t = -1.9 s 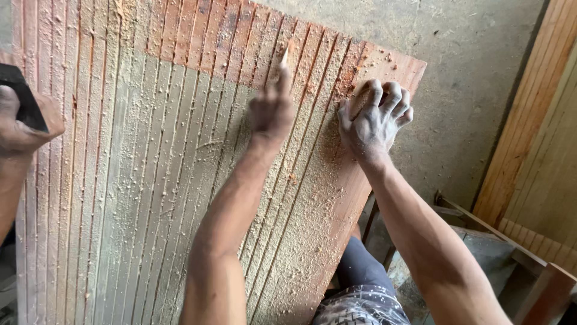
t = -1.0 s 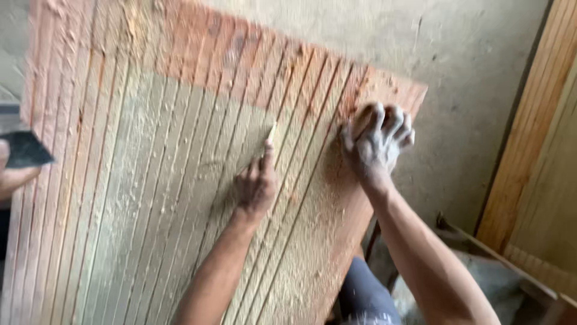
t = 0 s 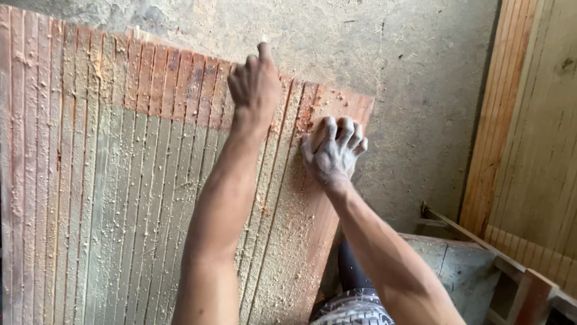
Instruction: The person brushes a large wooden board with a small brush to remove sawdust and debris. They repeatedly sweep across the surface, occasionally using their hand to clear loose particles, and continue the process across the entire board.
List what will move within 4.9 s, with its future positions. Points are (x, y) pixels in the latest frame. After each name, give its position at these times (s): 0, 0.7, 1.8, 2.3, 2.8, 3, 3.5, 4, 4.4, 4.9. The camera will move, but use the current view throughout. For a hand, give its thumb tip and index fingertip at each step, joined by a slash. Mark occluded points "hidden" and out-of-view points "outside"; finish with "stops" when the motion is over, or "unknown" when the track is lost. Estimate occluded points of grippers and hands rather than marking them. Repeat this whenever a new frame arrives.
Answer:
small pale wooden stick tool: (273, 131) (319, 134) (237, 89) (237, 66) (228, 147) (236, 119) (230, 161) (218, 248) (224, 190) (207, 296)
left hand: (266, 60)/(261, 47) (329, 154)/(321, 144) (280, 131)/(277, 133) (310, 232)/(329, 245) (302, 231)/(329, 246) (301, 233)/(329, 249) (303, 232)/(328, 247) (306, 233)/(330, 250) (302, 236)/(328, 253) (307, 230)/(328, 249)
right hand: (307, 141)/(329, 119) (371, 125)/(355, 107) (250, 73)/(239, 78) (240, 43)/(235, 51) (232, 131)/(224, 145) (238, 103)/(232, 111) (229, 152)/(224, 157) (214, 244)/(216, 242) (222, 179)/(220, 185) (203, 290)/(203, 291)

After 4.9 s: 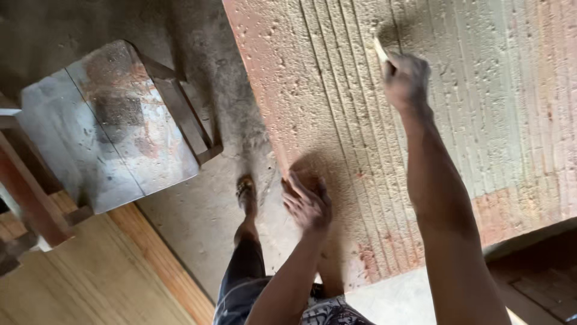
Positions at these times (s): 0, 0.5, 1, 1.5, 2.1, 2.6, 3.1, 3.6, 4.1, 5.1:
small pale wooden stick tool: (381, 51) (394, 95) outside outside outside outside outside outside outside outside
left hand: (320, 181)/(287, 173) outside outside outside outside outside outside outside outside outside
right hand: (390, 60)/(389, 56) (397, 105)/(397, 101) outside outside outside outside outside outside outside outside

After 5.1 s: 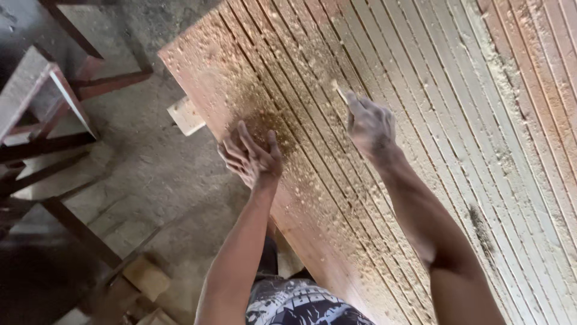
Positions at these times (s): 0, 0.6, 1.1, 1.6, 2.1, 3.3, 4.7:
small pale wooden stick tool: (341, 92) (335, 84) (299, 26) (320, 67) outside (251, 190) outside
left hand: (273, 137)/(239, 127) (214, 26)/(181, 22) (219, 34)/(188, 32) (219, 30)/(183, 25) (217, 29)/(187, 31) (233, 199)/(235, 205) outside/(213, 13)
right hand: (351, 104)/(347, 97) (351, 95)/(337, 79) (317, 37)/(303, 23) (326, 76)/(320, 68) outside (214, 277)/(244, 266) outside/(230, 5)

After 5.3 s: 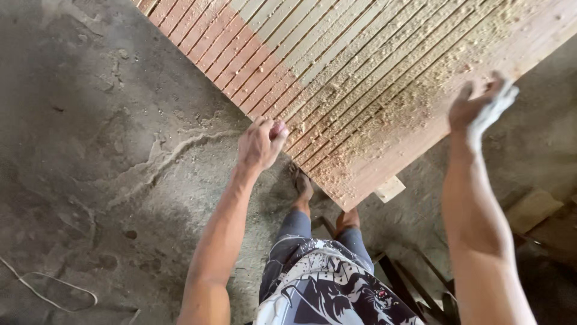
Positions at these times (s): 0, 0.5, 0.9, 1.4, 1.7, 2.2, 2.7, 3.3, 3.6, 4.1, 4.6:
small pale wooden stick tool: (294, 135) (277, 109) (285, 108) (311, 80) (315, 83) (292, 95) (324, 66) (314, 77) (338, 52) (379, 7) (361, 30)
folded dark red sandpaper: (278, 130) (266, 138) (275, 137) (303, 110) (306, 112) (280, 123) (317, 95) (304, 109) (324, 85) (362, 45) (347, 65)
left hand: (282, 127)/(277, 134) (270, 134)/(269, 107) (283, 131)/(284, 106) (301, 111)/(302, 86) (306, 104)/(308, 81) (287, 122)/(287, 96) (321, 96)/(320, 72) (310, 104)/(309, 82) (331, 79)/(332, 55) (364, 43)/(369, 17) (362, 53)/(365, 25)
right hand: (473, 89)/(492, 75) (484, 74)/(502, 67) (484, 69)/(498, 67) (482, 71)/(503, 68) (481, 75)/(505, 65) (483, 72)/(501, 63) (485, 76)/(503, 64) (482, 72)/(500, 63) (484, 71)/(504, 61) (484, 67)/(503, 62) (479, 68)/(494, 64)

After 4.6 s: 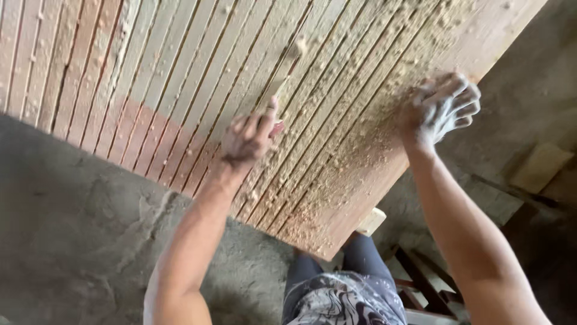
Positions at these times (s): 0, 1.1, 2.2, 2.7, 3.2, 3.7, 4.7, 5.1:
small pale wooden stick tool: (279, 88) outside outside outside outside hidden hidden hidden
folded dark red sandpaper: (276, 129) outside outside outside outside hidden hidden hidden
left hand: (291, 108)/(280, 86) outside outside outside outside unknown
right hand: (429, 86)/(444, 79) (429, 89)/(456, 71) outside outside unknown

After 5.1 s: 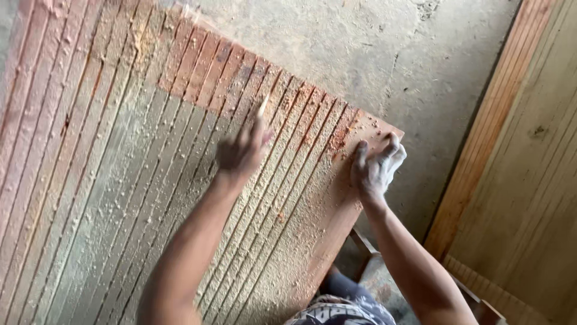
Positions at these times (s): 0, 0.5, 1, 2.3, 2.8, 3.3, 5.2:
small pale wooden stick tool: (262, 106) (298, 113) (432, 117) (270, 74) (248, 133) (191, 255) outside
folded dark red sandpaper: (266, 138) (301, 145) (458, 152) (300, 239) (293, 247) (294, 238) outside
left hand: (274, 126)/(263, 106) (306, 134)/(296, 122) (463, 143)/(447, 126) (287, 242)/(284, 265) (285, 250)/(283, 261) (288, 239)/(283, 258) outside
right hand: (363, 148)/(393, 138) (364, 152)/(396, 139) (438, 128)/(427, 121) (278, 61)/(272, 67) (255, 105)/(246, 122) (192, 238)/(189, 245) outside

